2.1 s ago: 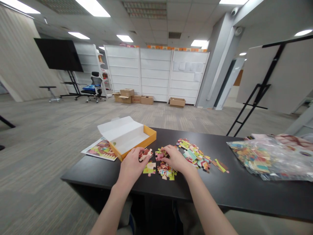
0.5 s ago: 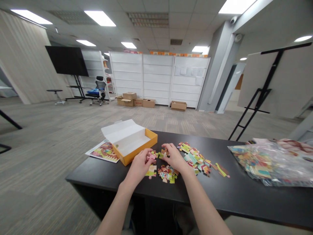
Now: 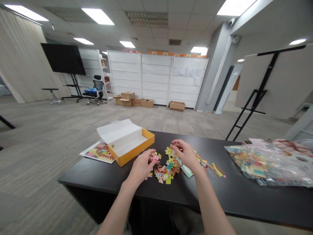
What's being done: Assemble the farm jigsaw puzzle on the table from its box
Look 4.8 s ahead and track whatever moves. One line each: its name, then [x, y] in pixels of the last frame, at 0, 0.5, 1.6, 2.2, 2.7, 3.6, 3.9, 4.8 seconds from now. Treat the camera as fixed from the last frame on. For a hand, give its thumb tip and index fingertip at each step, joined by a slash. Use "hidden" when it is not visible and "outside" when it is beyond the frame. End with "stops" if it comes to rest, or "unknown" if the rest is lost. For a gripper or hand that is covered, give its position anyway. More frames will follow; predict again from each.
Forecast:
pale blue puzzle piece: [186, 158] [186, 158] [186, 158] [185, 154] [204, 145] [205, 144] stops
left hand: [155, 159]/[156, 152] [155, 157]/[159, 152] [161, 154]/[159, 149] [154, 155]/[158, 155] [158, 155]/[160, 149] [175, 142]/[172, 138] [174, 142]/[173, 137] [170, 147]/[168, 147]
right hand: [173, 147]/[171, 145] [178, 144]/[175, 144] [186, 148]/[186, 150] [187, 154]/[187, 153] [207, 143]/[203, 142] [198, 136]/[196, 138] [180, 146]/[180, 147] [187, 140]/[186, 143]

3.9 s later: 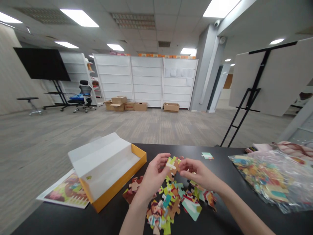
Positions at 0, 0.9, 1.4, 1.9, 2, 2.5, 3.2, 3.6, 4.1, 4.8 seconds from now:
mint puzzle piece with red stripes: [192, 206] [192, 206] [192, 208] [192, 209] [191, 207] [186, 189] [187, 189] [186, 189] [205, 184] [216, 174]
left hand: [172, 166]/[170, 157] [167, 173]/[164, 172] outside/[208, 229] outside/[195, 234] outside outside [154, 205]/[160, 203] [163, 207]/[164, 202] [167, 213]/[169, 204] [168, 201]/[170, 197]
right hand: [180, 172]/[180, 171] [187, 160]/[186, 161] [204, 175]/[201, 176] [201, 206]/[203, 209] [197, 205]/[198, 201] [187, 199]/[185, 189] [189, 193]/[185, 186] [187, 193]/[184, 181] [209, 182]/[204, 178] [221, 178]/[215, 170]

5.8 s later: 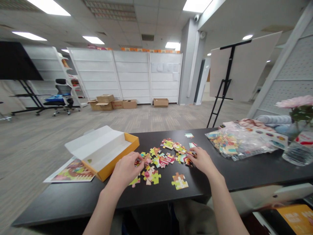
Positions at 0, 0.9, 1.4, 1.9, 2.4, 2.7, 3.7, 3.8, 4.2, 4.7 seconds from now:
mint green puzzle piece: hidden hidden [160, 161] [160, 161] [161, 162] [161, 162] [156, 157] [156, 156] [170, 163] [168, 168]
red lattice-pattern puzzle piece: [166, 160] [163, 160] [171, 152] [169, 161] [173, 158] [164, 163] stops
brown and teal puzzle piece: [140, 161] [131, 174] [133, 173] [133, 171] stops
left hand: [142, 162]/[141, 164] [131, 179]/[128, 184] [137, 173]/[134, 175] [159, 167]/[156, 162] [160, 168]/[160, 159] [158, 170]/[162, 157] [155, 162]/[156, 149] [153, 160]/[153, 148] [169, 169]/[170, 154] [169, 174]/[170, 161]
right hand: [189, 154]/[189, 151] [163, 165]/[163, 159] [172, 155]/[173, 151] [172, 158]/[172, 157] [172, 159]/[171, 158] [171, 156]/[170, 156] [180, 152]/[179, 153] [182, 153]/[182, 154] [182, 152]/[181, 148] [181, 155]/[181, 155]

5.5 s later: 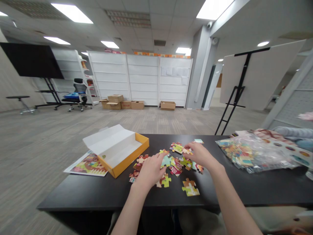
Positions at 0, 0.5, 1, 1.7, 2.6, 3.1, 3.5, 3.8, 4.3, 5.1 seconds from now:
mint green puzzle piece: [166, 161] [167, 158] [166, 159] [161, 158] [158, 153] [162, 157] [161, 156] [161, 156] [161, 159] [157, 155]
lime green puzzle piece: hidden [178, 148] [178, 148] [179, 149] [166, 151] [174, 149] [170, 151] [169, 153] [170, 156] [165, 155]
left hand: [163, 166]/[167, 154] [163, 164]/[168, 153] [162, 164]/[165, 155] [160, 162]/[162, 155] [168, 154]/[162, 152] [169, 159]/[165, 153] [171, 157]/[167, 156] [171, 155]/[167, 157] [170, 156]/[166, 161] [166, 156]/[157, 149]
right hand: [186, 156]/[185, 152] [185, 168]/[184, 162] [181, 152]/[181, 148] [182, 152]/[182, 150] [166, 158]/[168, 151] [176, 148]/[180, 147] [171, 152]/[177, 152] [171, 152]/[178, 153] [170, 159]/[177, 158] [169, 162]/[167, 153]

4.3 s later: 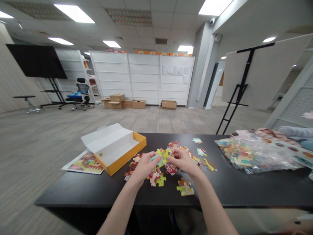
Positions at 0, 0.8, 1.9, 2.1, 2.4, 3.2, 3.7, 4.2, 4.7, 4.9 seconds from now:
brown and green fence puzzle piece: [185, 187] [185, 187] [185, 187] [185, 187] [185, 187] [182, 182] [173, 181] [176, 183] [178, 183] [181, 186]
green fence puzzle piece: hidden hidden hidden hidden [184, 154] [180, 159] [186, 178] [187, 182] [203, 187] [203, 187]
mint green puzzle piece: [155, 158] [151, 154] [157, 152] [156, 156] [154, 157] [148, 160] stops
left hand: [164, 155]/[162, 160] [161, 155]/[153, 148] [159, 151]/[159, 149] [159, 157]/[157, 152] [153, 162]/[154, 156] [183, 192]/[181, 174] [174, 190]/[174, 176] [178, 189]/[181, 185] [179, 190]/[181, 189] [183, 192]/[183, 191]
right hand: [165, 158]/[172, 157] [165, 161]/[164, 152] [180, 151]/[181, 148] [175, 154]/[174, 151] [184, 155]/[185, 152] [186, 165]/[184, 156] [195, 186]/[186, 176] [192, 184]/[185, 172] [197, 165]/[197, 163] [204, 162]/[203, 162]

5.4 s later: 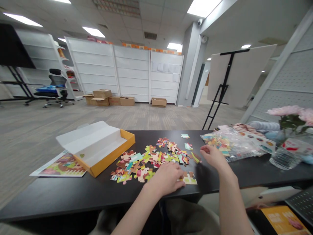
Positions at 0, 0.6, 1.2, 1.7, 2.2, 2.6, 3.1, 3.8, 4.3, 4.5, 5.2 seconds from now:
brown puzzle piece with lime stripe: [196, 157] [197, 161] [181, 164] [165, 167] [164, 179] [167, 179] [173, 179] stops
left hand: [185, 186]/[181, 181] [182, 179]/[180, 177] [175, 174]/[173, 168] [171, 178]/[166, 163] [163, 190]/[167, 175] [164, 182]/[170, 179] [170, 186]/[172, 183] [152, 164]/[155, 164] [140, 178]/[141, 169] [143, 173]/[143, 168] [148, 166]/[147, 162]
right hand: [202, 151]/[200, 150] [197, 164]/[198, 160] [182, 159]/[181, 158] [165, 165]/[169, 162] [179, 174]/[179, 170] [178, 177]/[176, 173] [180, 177]/[179, 175] [184, 167]/[184, 167] [175, 165]/[176, 165] [176, 163]/[177, 162] [181, 159]/[181, 157]

